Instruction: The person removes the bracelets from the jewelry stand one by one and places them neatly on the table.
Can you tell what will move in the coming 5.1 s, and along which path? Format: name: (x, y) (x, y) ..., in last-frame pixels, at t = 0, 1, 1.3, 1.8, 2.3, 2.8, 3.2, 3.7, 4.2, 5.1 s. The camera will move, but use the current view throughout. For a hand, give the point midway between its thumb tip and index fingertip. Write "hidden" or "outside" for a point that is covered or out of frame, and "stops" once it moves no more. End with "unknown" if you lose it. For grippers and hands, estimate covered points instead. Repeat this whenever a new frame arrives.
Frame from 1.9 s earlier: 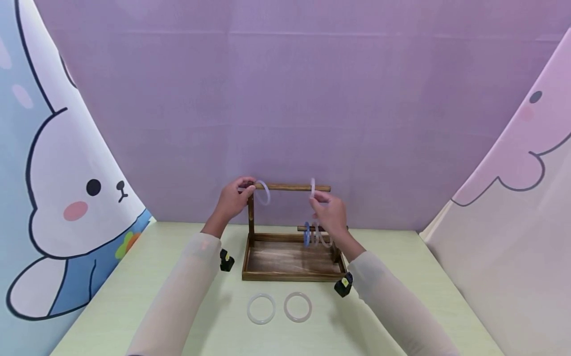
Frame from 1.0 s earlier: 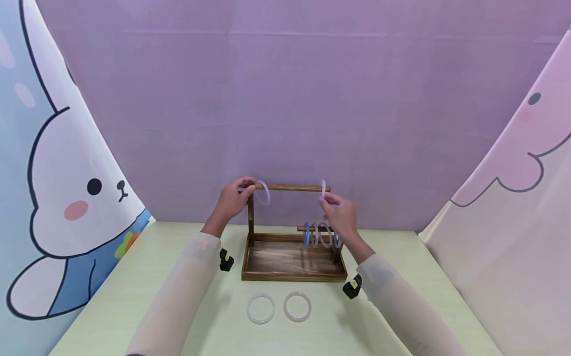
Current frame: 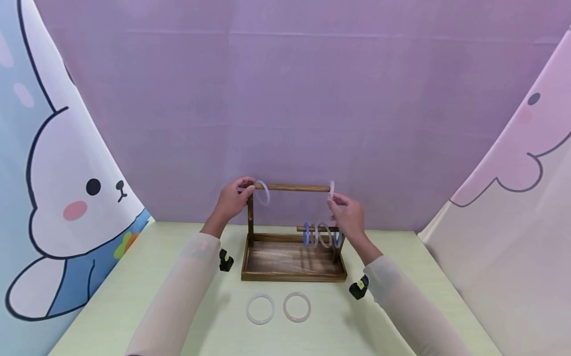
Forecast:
translucent white bangle: (332, 192) (340, 197) (342, 202) (339, 209) (334, 223) (325, 245) (322, 257) (323, 276) (325, 288) (327, 303)
right hand: (327, 198) (336, 203) (336, 207) (333, 218) (329, 234) (323, 258) (322, 271) (323, 291) (325, 303) (328, 318)

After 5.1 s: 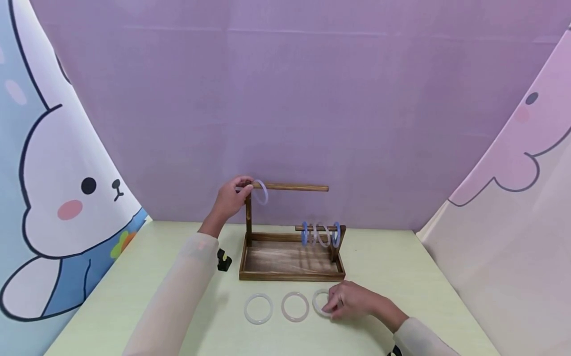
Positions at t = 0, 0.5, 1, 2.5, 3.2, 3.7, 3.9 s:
right hand: (325, 317) (326, 319) (327, 321) (311, 273) (298, 234) (291, 216) (287, 211)

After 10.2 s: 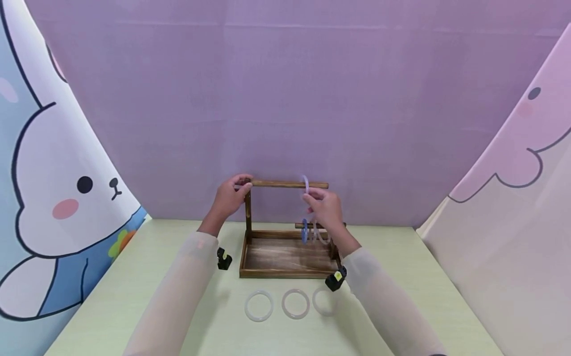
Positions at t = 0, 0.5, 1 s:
pale lavender bangle: (306, 187) (312, 187) (320, 187)
right hand: (301, 193) (307, 194) (313, 193)

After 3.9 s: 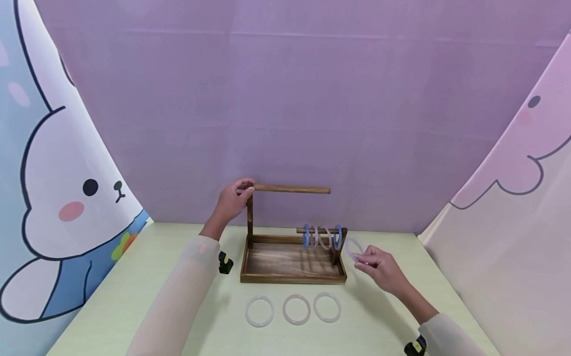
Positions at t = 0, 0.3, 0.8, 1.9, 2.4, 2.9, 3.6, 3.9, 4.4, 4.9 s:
pale lavender bangle: (354, 249) (354, 267) (356, 290) (361, 307) stops
right hand: (354, 263) (354, 280) (356, 304) (364, 325) (363, 319) (355, 291) (332, 265) (324, 258) (313, 248) (306, 244)

